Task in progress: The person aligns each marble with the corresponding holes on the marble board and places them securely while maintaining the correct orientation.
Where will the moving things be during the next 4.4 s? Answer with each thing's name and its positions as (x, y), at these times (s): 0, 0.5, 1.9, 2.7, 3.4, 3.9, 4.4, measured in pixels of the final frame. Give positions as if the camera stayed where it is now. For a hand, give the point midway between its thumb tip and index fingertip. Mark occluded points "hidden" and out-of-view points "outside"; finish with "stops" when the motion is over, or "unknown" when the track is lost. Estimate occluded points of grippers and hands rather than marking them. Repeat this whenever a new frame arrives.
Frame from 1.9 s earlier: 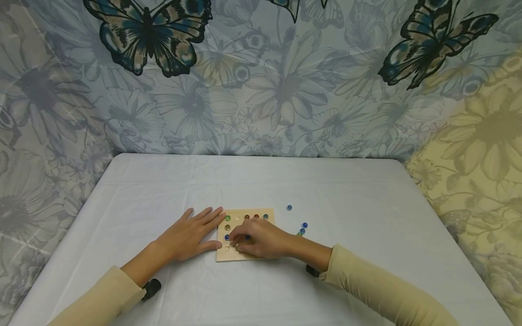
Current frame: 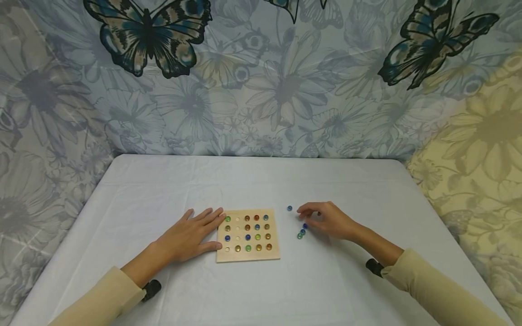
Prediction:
dark blue glass marble: (305, 226) (305, 226) (283, 222) (259, 227) (236, 238) (229, 245) (228, 249)
right hand: (308, 219) (309, 224) (287, 222) (262, 229) (238, 238) (231, 246) (229, 250)

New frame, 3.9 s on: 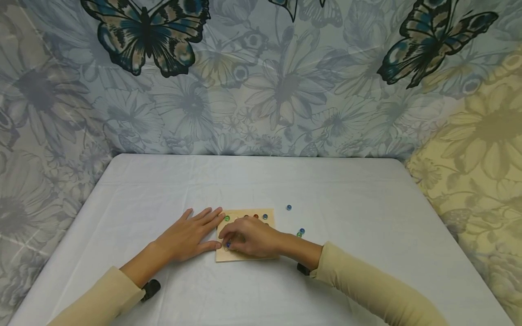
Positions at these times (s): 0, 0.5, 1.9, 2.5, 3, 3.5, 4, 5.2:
light blue glass marble: (302, 231) (302, 231) (302, 231) (302, 231) (302, 230) (300, 229) (292, 226) (257, 225)
right hand: (230, 245) (228, 249) (289, 219) (307, 226) (307, 229) (305, 227) (297, 225) (262, 225)

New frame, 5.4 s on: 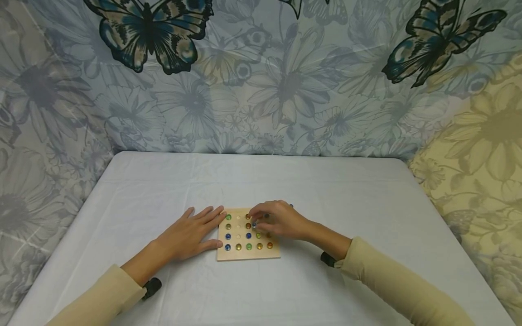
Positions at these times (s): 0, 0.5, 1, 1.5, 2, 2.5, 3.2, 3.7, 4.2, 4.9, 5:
light blue glass marble: (254, 225) (242, 231) (238, 236) stops
green glass marble: (301, 235) (301, 235) (301, 235) (301, 235) (301, 235) (301, 235) (301, 234) (300, 233) (292, 226) (276, 222) (272, 222)
right hand: (258, 224) (245, 230) (242, 233) (241, 231) (270, 223) (295, 225) (306, 235) (305, 233) (298, 227) (280, 221) (277, 220)

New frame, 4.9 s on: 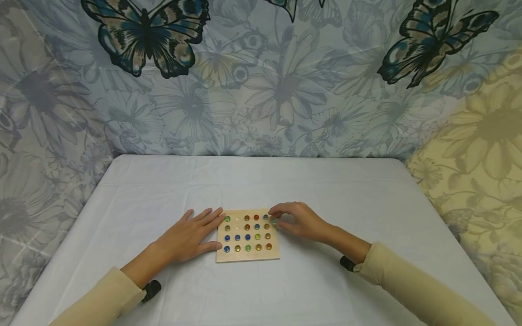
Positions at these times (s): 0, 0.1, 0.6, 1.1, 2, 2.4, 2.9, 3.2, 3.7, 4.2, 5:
green glass marble: (274, 223) (271, 223) (259, 220) (246, 223) (237, 227) stops
right hand: (279, 221) (275, 221) (264, 219) (251, 222) (239, 225) (239, 225) (259, 212) (277, 207) (292, 206) (295, 206) (285, 205)

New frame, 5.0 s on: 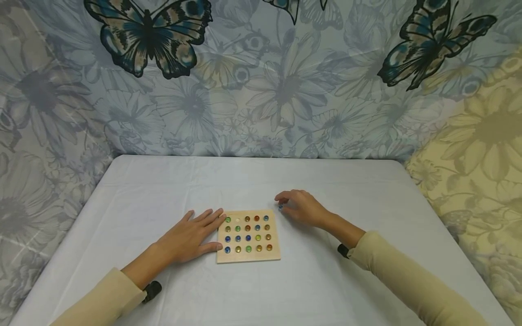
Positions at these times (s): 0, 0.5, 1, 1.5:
blue glass marble: (281, 206) (262, 206) (248, 210) (239, 215)
right hand: (286, 206) (266, 207) (252, 211) (243, 215)

